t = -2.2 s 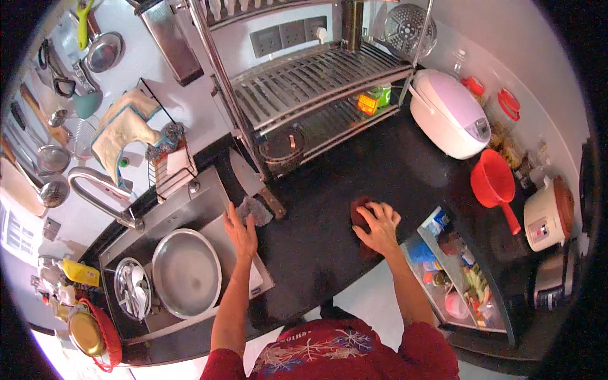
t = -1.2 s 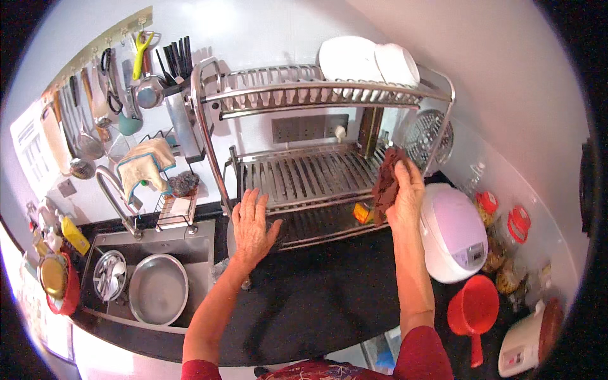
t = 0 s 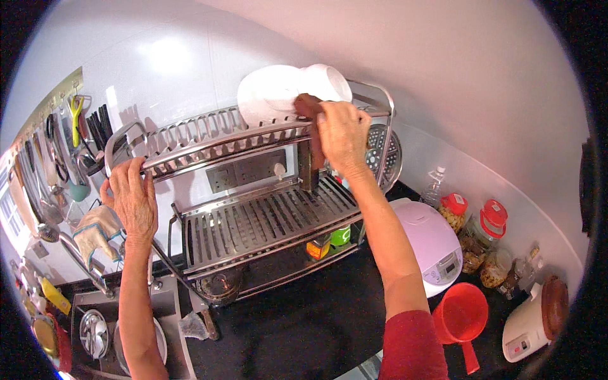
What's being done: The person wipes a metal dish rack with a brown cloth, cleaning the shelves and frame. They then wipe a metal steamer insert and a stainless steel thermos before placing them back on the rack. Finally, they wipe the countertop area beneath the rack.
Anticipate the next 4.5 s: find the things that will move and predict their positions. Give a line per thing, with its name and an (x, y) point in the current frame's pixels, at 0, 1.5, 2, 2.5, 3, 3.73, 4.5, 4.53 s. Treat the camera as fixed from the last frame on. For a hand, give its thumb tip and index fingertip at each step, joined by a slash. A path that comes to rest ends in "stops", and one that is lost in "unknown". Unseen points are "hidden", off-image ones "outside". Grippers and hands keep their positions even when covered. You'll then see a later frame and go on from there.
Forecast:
brown cloth: (312, 119) (142, 150) (120, 156) (297, 118) (287, 117) (179, 144) (152, 154) (153, 156)
left hand: (145, 177)/(139, 160) (157, 224)/(144, 211) (158, 224)/(146, 212) (146, 226)/(134, 215) (149, 227)/(136, 217) (154, 226)/(140, 214) stops
right hand: (320, 119)/(323, 107) (124, 124)/(126, 130) (140, 181)/(133, 166) (313, 134)/(315, 110) (291, 135)/(292, 116) (203, 154)/(198, 138) (132, 143)/(137, 146) (134, 147)/(137, 149)

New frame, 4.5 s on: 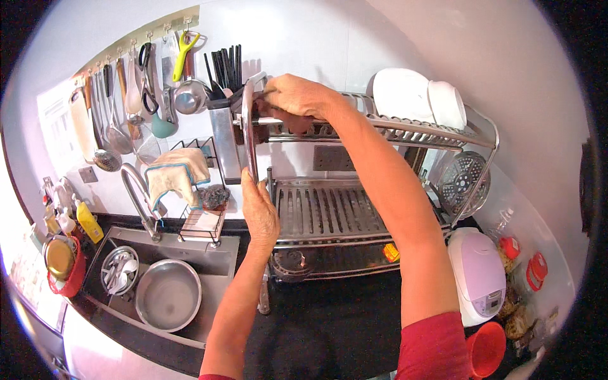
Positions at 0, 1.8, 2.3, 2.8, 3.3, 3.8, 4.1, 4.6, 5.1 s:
brown cloth: (283, 114) (392, 164) (449, 154) (362, 158) (392, 146) (409, 147) (362, 159) (315, 164) (289, 164)
left hand: (261, 186)/(246, 168) (251, 184)/(237, 170) (245, 185)/(231, 172) (249, 184)/(235, 171) (249, 183)/(232, 170) (249, 185)/(233, 171) (247, 186)/(232, 173) (256, 186)/(239, 170) (257, 186)/(241, 169)
right hand: (266, 98)/(264, 102) (412, 147)/(403, 138) (456, 165)/(463, 160) (371, 148)/(380, 141) (412, 130)/(413, 134) (428, 130)/(421, 127) (362, 153)/(365, 144) (312, 165)/(308, 152) (292, 155)/(289, 145)

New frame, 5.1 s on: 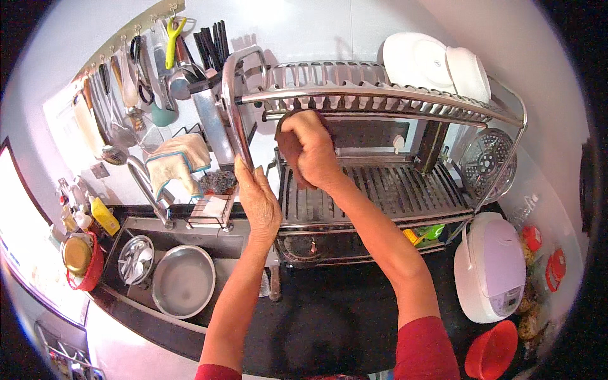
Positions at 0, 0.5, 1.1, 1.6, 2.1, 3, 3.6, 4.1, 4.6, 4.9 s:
brown cloth: (290, 144) (252, 202) (318, 203) (284, 199) (281, 193) (309, 176) (358, 165) (308, 150) (385, 186) (378, 185)
left hand: (258, 170)/(240, 152) (240, 202)/(250, 184) (278, 209)/(272, 204) (274, 210)/(266, 204) (275, 209)/(270, 204) (279, 216)/(271, 210) stops
right hand: (293, 134)/(289, 124) (255, 187)/(259, 158) (327, 202)/(325, 194) (275, 182)/(273, 178) (281, 204)/(277, 197) (311, 172)/(314, 171) (356, 162)/(359, 157) (305, 170)/(305, 166) (393, 177)/(391, 169) (351, 196)/(349, 191)

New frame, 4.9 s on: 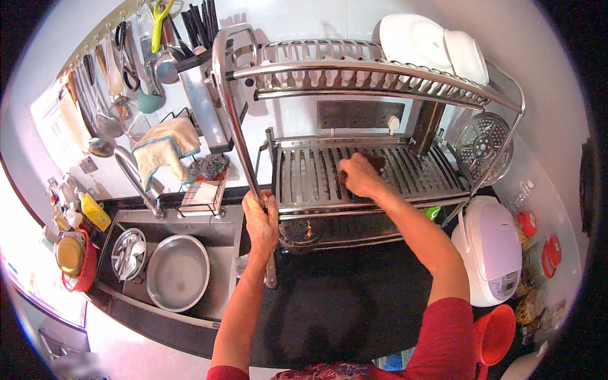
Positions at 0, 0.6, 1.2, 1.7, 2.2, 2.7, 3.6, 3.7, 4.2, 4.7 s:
brown cloth: (371, 165) (308, 189) (420, 172) (359, 150) (286, 199) (271, 191) (355, 199) (379, 197) (450, 188) (393, 196)
left hand: (269, 200)/(263, 193) (271, 202)/(261, 192) (270, 201)/(259, 193) (274, 203)/(264, 193) (280, 206)/(260, 192) (259, 198)/(267, 189) (257, 201)/(256, 193) (255, 201)/(253, 191) (253, 202)/(247, 190) (261, 204)/(259, 189)
right hand: (343, 178)/(341, 173) (322, 198)/(310, 200) (429, 179)/(430, 172) (333, 158)/(334, 155) (286, 198)/(278, 192) (282, 228)/(278, 222) (359, 220)/(350, 197) (383, 217)/(375, 194) (455, 197)/(446, 183) (388, 214)/(378, 193)

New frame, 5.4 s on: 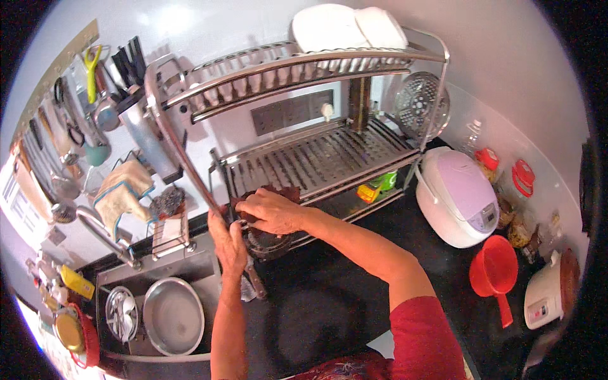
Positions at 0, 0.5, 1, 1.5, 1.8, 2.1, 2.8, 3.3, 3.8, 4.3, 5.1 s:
brown cloth: (266, 198) (376, 144) (384, 145) (318, 130) (312, 148) (353, 161) (372, 132) (372, 132) (372, 132) (372, 132) (333, 161)
dark steel thermos: (359, 103) (359, 103) (359, 103) (359, 103) (359, 103) (359, 103) (359, 103) (353, 101) (362, 106) (349, 193) (328, 232)
left hand: (236, 224)/(219, 209) (231, 227)/(205, 216) (327, 200)/(308, 170) (334, 200)/(312, 174) (336, 200)/(307, 164) (331, 200)/(309, 174) (332, 201)/(309, 174) (335, 200)/(310, 175) (340, 197)/(312, 169) (342, 184)/(318, 177) (315, 223)/(309, 213)
right hand: (251, 223)/(241, 209) (374, 150)/(372, 140) (348, 154)/(346, 143) (313, 138)/(308, 134) (310, 156)/(301, 155) (352, 175)/(338, 173) (340, 133)/(345, 115) (342, 112)/(358, 105) (359, 101)/(354, 109) (353, 213)/(343, 207) (331, 165)/(333, 158)

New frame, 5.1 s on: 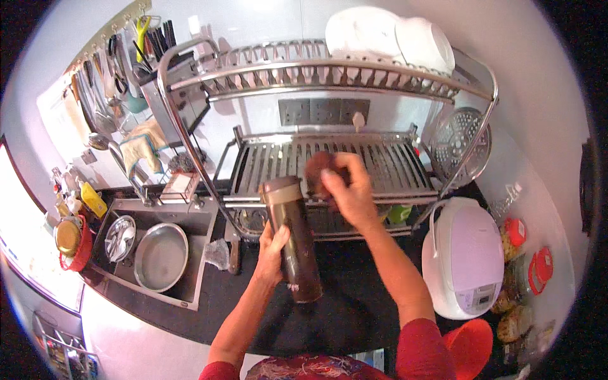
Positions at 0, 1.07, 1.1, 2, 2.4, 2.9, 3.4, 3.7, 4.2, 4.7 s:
brown cloth: (322, 173) (277, 291) (277, 295) (232, 284) (262, 307) (240, 278) (208, 275) (229, 277) (215, 285) (230, 253)
dark steel thermos: (294, 239) (225, 257) (225, 259) (212, 275) (206, 277) (215, 273) (223, 302) (237, 304) (227, 304) (214, 281)
left hand: (285, 226)/(293, 214) (222, 243)/(242, 219) (222, 245)/(242, 220) (199, 259)/(228, 235) (195, 258)/(220, 235) (239, 283)/(240, 254) (266, 308)/(247, 268) (270, 311)/(252, 275) (262, 308)/(254, 279) (249, 303)/(237, 260)
right hand: (325, 176)/(333, 170) (277, 295)/(289, 267) (277, 297)/(290, 268) (241, 281)/(247, 252) (260, 309)/(273, 281) (244, 288)/(255, 260) (230, 298)/(228, 274) (240, 273)/(240, 263) (234, 296)/(236, 280) (252, 245)/(241, 235)

